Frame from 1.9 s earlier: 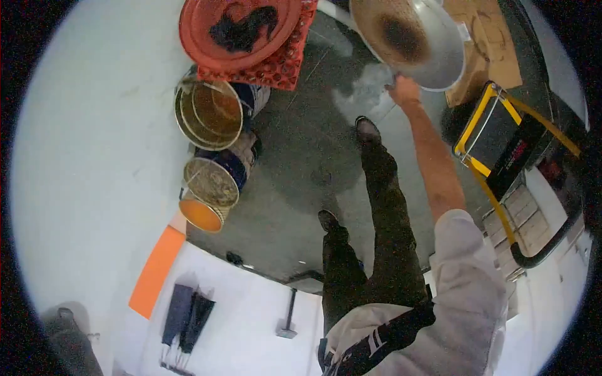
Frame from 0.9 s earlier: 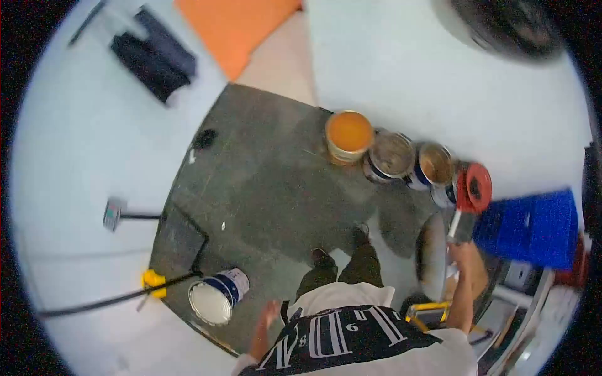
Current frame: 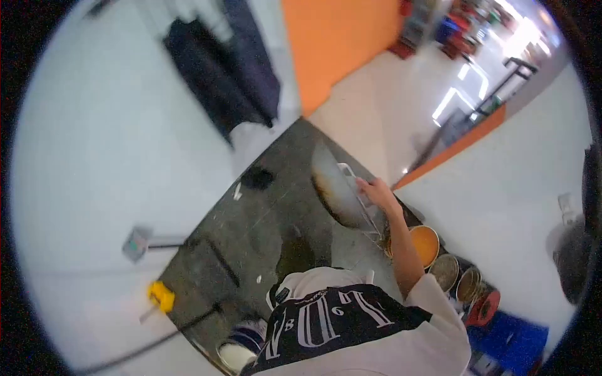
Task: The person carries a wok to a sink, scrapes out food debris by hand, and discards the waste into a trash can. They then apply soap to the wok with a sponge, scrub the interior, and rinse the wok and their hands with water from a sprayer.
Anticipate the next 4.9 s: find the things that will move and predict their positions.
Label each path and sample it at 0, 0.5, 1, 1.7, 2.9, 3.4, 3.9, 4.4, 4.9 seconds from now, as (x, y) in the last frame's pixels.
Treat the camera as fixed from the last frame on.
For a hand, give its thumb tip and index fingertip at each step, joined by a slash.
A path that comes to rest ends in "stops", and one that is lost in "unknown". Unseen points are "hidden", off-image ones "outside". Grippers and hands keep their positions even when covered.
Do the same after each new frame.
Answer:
large metal wok: (339, 190) (378, 83) (426, 41) (458, 14) (515, 48) (534, 67) (553, 92) (559, 106) (558, 111)
left hand: (269, 326)/(268, 324) (276, 127)/(275, 129) (341, 78)/(339, 81) (416, 16)/(415, 19) (501, 40)/(501, 42) (523, 55)/(523, 58) (544, 79)/(545, 82) (550, 92)/(550, 95) (552, 95)/(552, 99)
right hand: (359, 180)/(365, 193) (386, 64)/(392, 74) (429, 32)/(430, 41) (466, 17)/(468, 20) (504, 32)/(504, 35) (535, 72)/(536, 77) (551, 95)/(551, 97) (559, 106)/(561, 109) (558, 118)/(560, 121)

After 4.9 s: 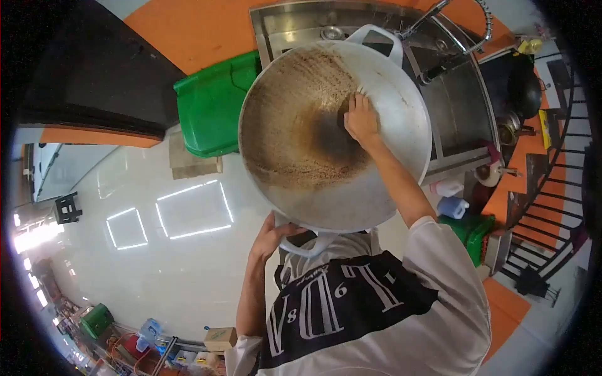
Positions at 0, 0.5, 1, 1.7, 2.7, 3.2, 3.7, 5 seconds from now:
large metal wok: (335, 137) (345, 137) (347, 137) (345, 132) (351, 119) (358, 113) (356, 106) (357, 103)
clump of brown food debris: hidden (334, 143) (371, 102) (314, 169) (350, 158) (353, 158) (363, 156) (222, 140)
left hand: (292, 231)/(292, 206) (291, 212)/(294, 186) (288, 212)/(292, 187) (295, 208)/(300, 187) (319, 173)/(321, 162) (305, 149)/(309, 143) (289, 95)/(291, 97) (199, 209)/(202, 204)
right hand: (349, 114)/(355, 96) (325, 157)/(330, 145) (367, 112)/(372, 108) (317, 173)/(321, 172) (358, 149)/(350, 150) (367, 154)/(358, 153) (376, 151)/(365, 151) (231, 136)/(225, 136)

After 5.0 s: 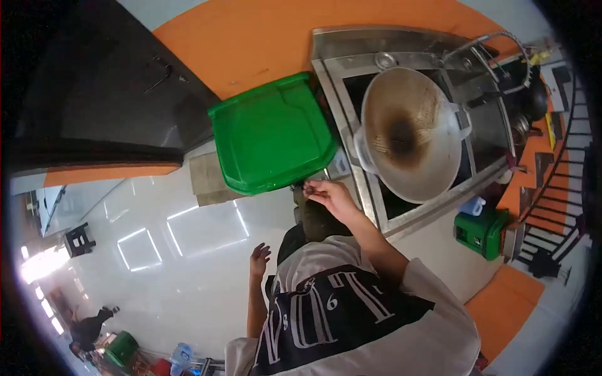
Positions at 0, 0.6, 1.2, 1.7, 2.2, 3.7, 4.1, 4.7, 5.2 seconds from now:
clump of brown food debris: (309, 188) (294, 133) hidden hidden hidden hidden hidden hidden hidden
crumpled clear plastic scrap: hidden (285, 145) (289, 142) (294, 137) (288, 140) (361, 216) (421, 191) (448, 98) (423, 73)
left hand: (265, 250)/(264, 243) (264, 284)/(263, 281) (269, 279)/(268, 276) (253, 258)/(251, 253) (269, 276)/(267, 275) (347, 230)/(348, 219) (389, 188)/(385, 174) (370, 149)/(364, 140) (371, 151)/(362, 136)
right hand: (320, 185)/(309, 182) (299, 128)/(293, 126) (286, 153)/(283, 149) (298, 137)/(299, 133) (288, 134)/(289, 132) (375, 216)/(367, 208) (427, 188)/(429, 182) (447, 102)/(450, 99) (424, 78)/(425, 73)

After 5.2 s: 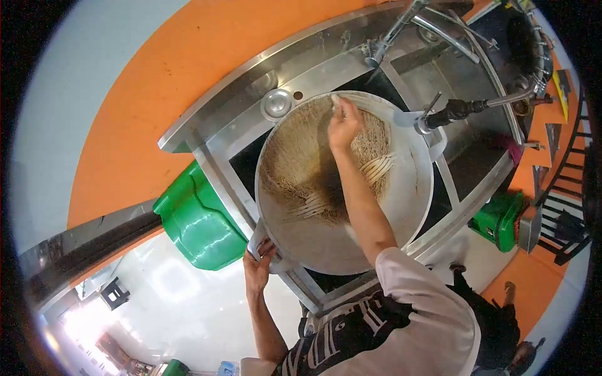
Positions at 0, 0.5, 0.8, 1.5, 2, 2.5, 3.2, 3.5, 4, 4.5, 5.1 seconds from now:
crumpled clear plastic scrap: (336, 100) (268, 150) (267, 190) (379, 124) (346, 109) (272, 170) (341, 147) (374, 130) (393, 134) (349, 117) (277, 176)
right hand: (341, 106)/(339, 99) (274, 149)/(270, 146) (269, 191)/(266, 188) (387, 127)/(387, 122) (350, 117)/(350, 103) (282, 169)/(274, 161) (347, 147)/(345, 141) (381, 128)/(384, 122) (392, 140)/(395, 131) (352, 124)/(354, 111) (286, 178)/(277, 172)

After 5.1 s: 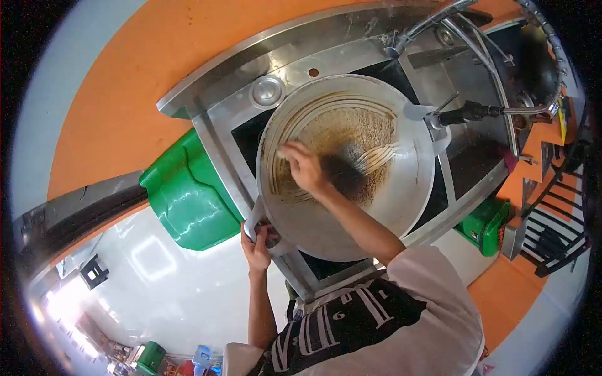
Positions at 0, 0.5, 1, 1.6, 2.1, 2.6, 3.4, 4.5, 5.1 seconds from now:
crumpled clear plastic scrap: (283, 152) (336, 176) (395, 117) (341, 108) (285, 155) (329, 170) (374, 115) (383, 118) (389, 106)
right hand: (292, 155)/(283, 148) (340, 175)/(332, 173) (396, 122)/(400, 113) (346, 106)/(346, 99) (288, 150)/(281, 147) (337, 165)/(327, 158) (388, 120)/(385, 111) (378, 122)/(392, 110) (383, 107)/(391, 101)

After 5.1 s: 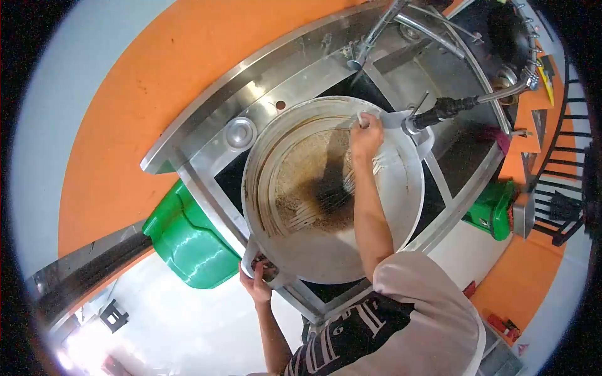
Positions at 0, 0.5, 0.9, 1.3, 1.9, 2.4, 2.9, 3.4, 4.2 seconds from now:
large metal wok: (332, 190) (329, 190) (324, 193) (324, 196) (329, 194) (325, 194) (320, 194) (323, 196) (327, 194)
crumpled clear plastic scrap: (362, 121) (314, 123) (271, 155) (259, 212) (383, 152) (364, 136) (309, 141) (281, 228) (314, 156)
right hand: (357, 123)/(363, 116) (314, 130)/(312, 118) (277, 159)/(268, 152) (267, 212)/(257, 212) (380, 155)/(383, 145) (364, 140)/(366, 129) (314, 147)/(308, 137) (294, 221)/(284, 222) (319, 167)/(310, 160)

